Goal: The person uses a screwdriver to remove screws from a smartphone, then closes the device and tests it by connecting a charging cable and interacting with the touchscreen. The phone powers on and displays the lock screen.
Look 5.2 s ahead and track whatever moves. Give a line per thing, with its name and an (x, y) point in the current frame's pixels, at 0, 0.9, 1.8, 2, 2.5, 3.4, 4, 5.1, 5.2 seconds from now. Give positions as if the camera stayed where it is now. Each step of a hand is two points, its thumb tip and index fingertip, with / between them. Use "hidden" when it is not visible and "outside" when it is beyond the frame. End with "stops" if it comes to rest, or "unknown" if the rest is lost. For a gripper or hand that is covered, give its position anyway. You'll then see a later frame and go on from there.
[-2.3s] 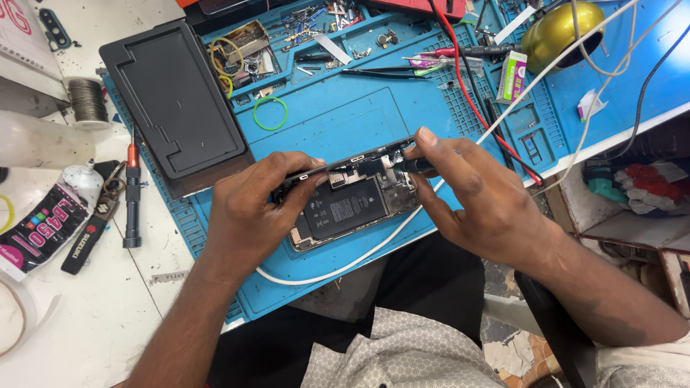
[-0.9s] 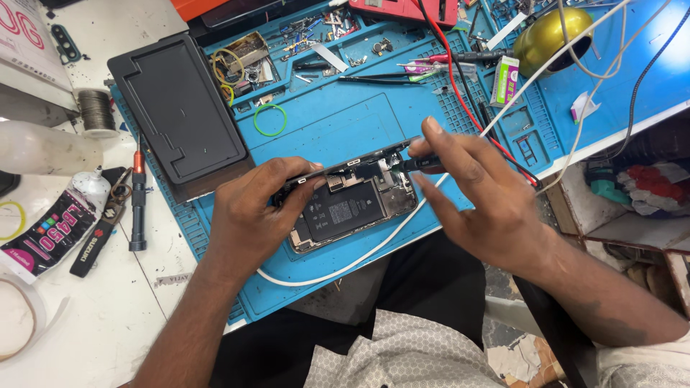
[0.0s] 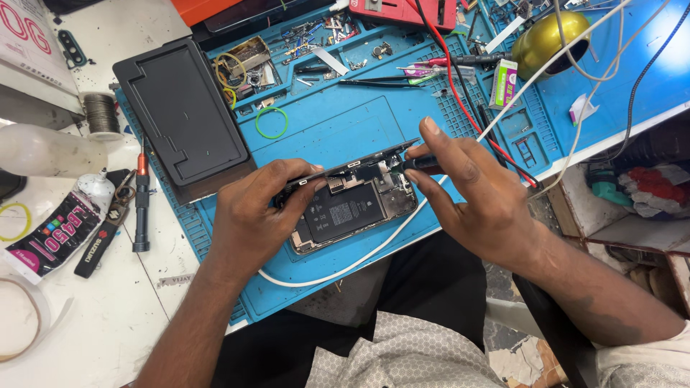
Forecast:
black smartphone: (347, 200) (346, 198) (396, 173) (429, 162) (444, 126) (436, 122) (422, 140) (427, 316) (415, 345)
green-tipped screwdriver: (425, 163) (436, 168) outside outside outside outside stops
white charging cable: (485, 131) (485, 131) (485, 131) (485, 131) (485, 131) (485, 131) (485, 131) (556, 201) (559, 229)
left hand: (322, 187)/(311, 174) (319, 185)/(307, 172) (360, 153)/(368, 131) (394, 148)/(414, 127) (403, 157)/(421, 121) (398, 161)/(432, 92) (389, 187)/(428, 63) (422, 383)/(344, 260) outside/(339, 268)
right hand: (411, 176)/(429, 122) (409, 173)/(434, 123) outside outside outside outside (496, 274)/(478, 248) (473, 281)/(400, 307) (462, 313)/(386, 337)

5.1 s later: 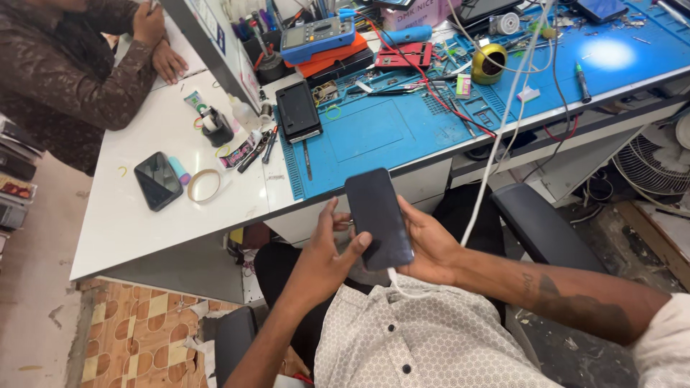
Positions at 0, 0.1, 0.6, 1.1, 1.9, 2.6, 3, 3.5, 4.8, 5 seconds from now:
black smartphone: (378, 219) (377, 239) (365, 255) (366, 262) (359, 293) (332, 300) stops
white charging cable: (487, 172) (494, 188) (462, 211) (462, 215) (464, 223) (441, 215) (418, 213) (420, 219) (426, 210) (426, 210)
left hand: (369, 239)/(332, 202) (350, 241)/(333, 210) (332, 258)/(320, 224) (334, 266)/(320, 228) (282, 266)/(347, 240) (268, 313)/(307, 271) (272, 320)/(307, 275) (273, 317)/(307, 275) (277, 315)/(309, 272) (277, 313)/(309, 273)
right hand: (399, 195)/(360, 215) (394, 210)/(355, 230) (385, 230)/(347, 259) (386, 232)/(346, 265) (367, 256)/(340, 277) (352, 336)/(335, 273) (357, 331)/(342, 279) (355, 334)/(339, 284) (356, 328)/(351, 280) (355, 328)/(350, 280)

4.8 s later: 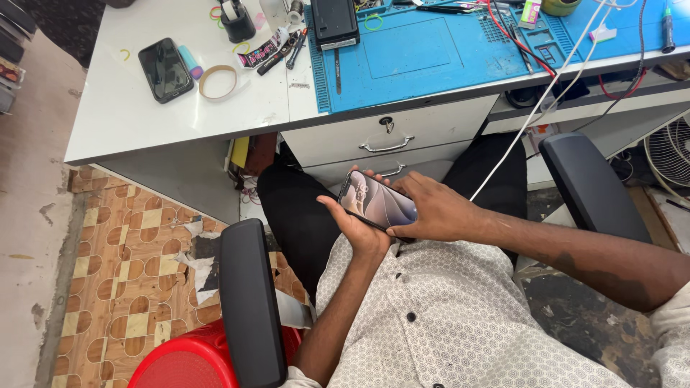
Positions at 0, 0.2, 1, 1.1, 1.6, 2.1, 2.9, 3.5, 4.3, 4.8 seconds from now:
white charging cable: (521, 135) (521, 135) (521, 143) (521, 143) (531, 144) (528, 154) (521, 141) (521, 140) (518, 139) (516, 138)
left hand: (319, 200)/(360, 168) (320, 199)/(359, 170) (331, 196)/(364, 171) (329, 196)/(363, 171) (314, 193)/(355, 173) (310, 191)/(352, 171) (307, 194)/(346, 172) (306, 197)/(346, 172) (308, 200)/(333, 166) (317, 197)/(332, 165)
right hand: (394, 236)/(399, 189) (392, 235)/(398, 189) (387, 229)/(395, 184) (387, 226)/(395, 185) (404, 210)/(402, 192) (406, 201)/(406, 201) (396, 244)/(393, 186) (396, 240)/(396, 189) (397, 238)/(382, 192) (397, 238)/(382, 192)

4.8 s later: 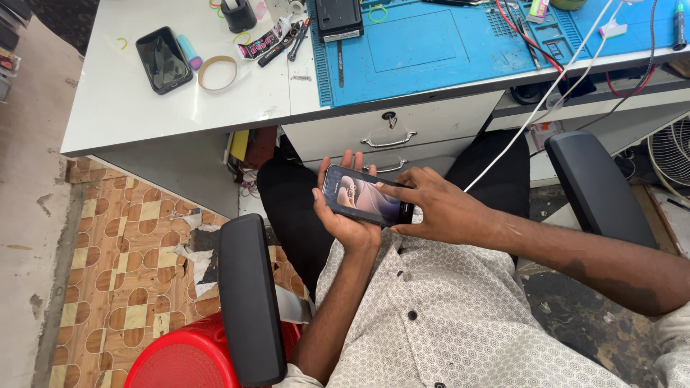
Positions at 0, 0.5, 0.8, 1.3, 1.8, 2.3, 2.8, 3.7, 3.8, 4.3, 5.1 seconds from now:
black smartphone: (368, 198) (366, 197) (366, 197) (367, 198) (365, 198) (366, 197) (366, 199) (372, 201) (379, 203) (400, 216) (404, 207)
white charging cable: (517, 134) (516, 132) (515, 131) (517, 131) (517, 130) (518, 130) (519, 131) (530, 140) (542, 145) (561, 161) (563, 156)
left hand: (314, 192)/(329, 159) (311, 191)/(329, 159) (312, 190)/(327, 158) (318, 187)/(327, 157) (316, 187)/(325, 158) (316, 186)/(325, 158) (318, 187)/(327, 159) (320, 178)/(338, 155) (327, 175)/(349, 153) (351, 172)/(382, 155) (360, 178)/(373, 176)
right hand: (394, 234)/(380, 187) (394, 234)/(380, 187) (392, 234)/(378, 187) (394, 234)/(378, 187) (393, 236)/(377, 185) (393, 236)/(379, 186) (393, 235)/(380, 187) (392, 240)/(393, 183) (386, 217)/(396, 194) (395, 177)/(394, 195) (406, 169)/(405, 187)

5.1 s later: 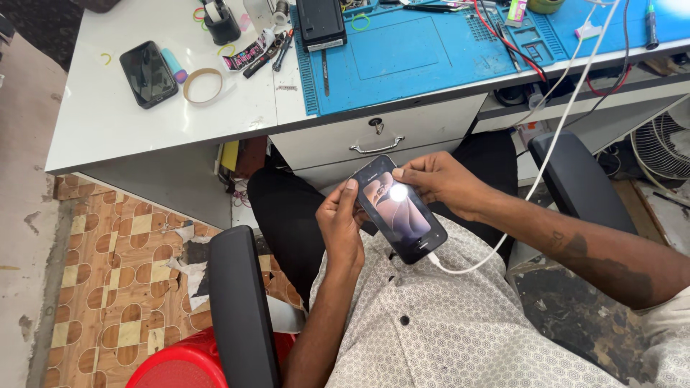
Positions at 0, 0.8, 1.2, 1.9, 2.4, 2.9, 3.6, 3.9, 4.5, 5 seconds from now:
black smartphone: (397, 209) (403, 215) (403, 214) (405, 212) (412, 217) (414, 220) (410, 220) (411, 226) (413, 232) (408, 229)
white charging cable: (550, 151) (550, 157) (545, 155) (543, 149) (526, 133) (524, 133) (528, 111) (532, 116) (517, 113) (505, 111)
left hand: (351, 182)/(364, 179) (357, 185)/(368, 178) (357, 184)/(367, 177) (366, 195)/(369, 180) (384, 216)/(369, 192) (384, 221)/(372, 206) (372, 223)/(360, 204) (386, 234)/(358, 213) (393, 244)/(361, 228) (387, 244)/(362, 226)
right hand: (396, 171)/(397, 189) (397, 167)/(394, 183) (397, 167)/(398, 185) (408, 171)/(402, 182) (421, 178)/(410, 181) (423, 185)/(411, 184) (422, 196)/(417, 184) (424, 195)/(417, 188) (431, 196)/(421, 191) (430, 203)/(420, 193)

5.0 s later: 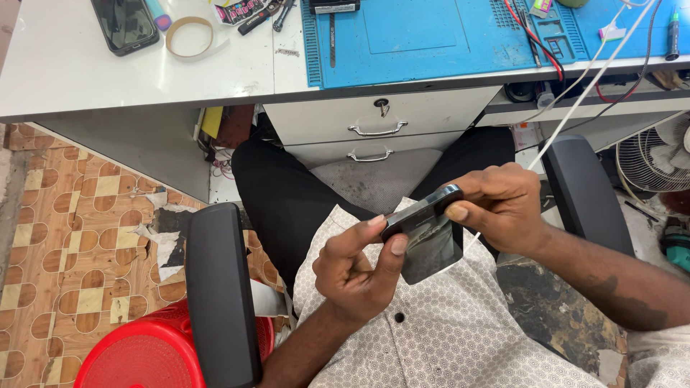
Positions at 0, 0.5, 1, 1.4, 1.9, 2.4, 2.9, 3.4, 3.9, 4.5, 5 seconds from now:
black smartphone: (425, 233) (424, 236) (417, 233) (413, 225) (398, 215) (333, 189) (336, 187) (338, 189) (380, 191) (386, 188) (386, 188)
white charging cable: (561, 129) (543, 122) (551, 123) (568, 144) (565, 153) (494, 118) (499, 138) (507, 139) (560, 160) (556, 169) (559, 171)
left hand: (400, 244)/(377, 222) (399, 253)/(388, 226) (376, 235)/(376, 216) (362, 201)/(367, 184) (323, 176)/(393, 145) (259, 192)/(297, 140) (259, 194)/(297, 137) (263, 183)/(300, 133) (316, 164)/(366, 151) (356, 188)/(367, 176) (353, 186)/(367, 183)
right hand: (452, 209)/(441, 195) (453, 223)/(441, 204) (441, 206)/(431, 195) (426, 186)/(420, 184) (399, 166)/(395, 160) (374, 247)/(371, 176) (380, 246)/(369, 187) (378, 238)/(374, 182) (396, 173)/(384, 185) (414, 167)/(394, 179) (412, 169)/(398, 190)

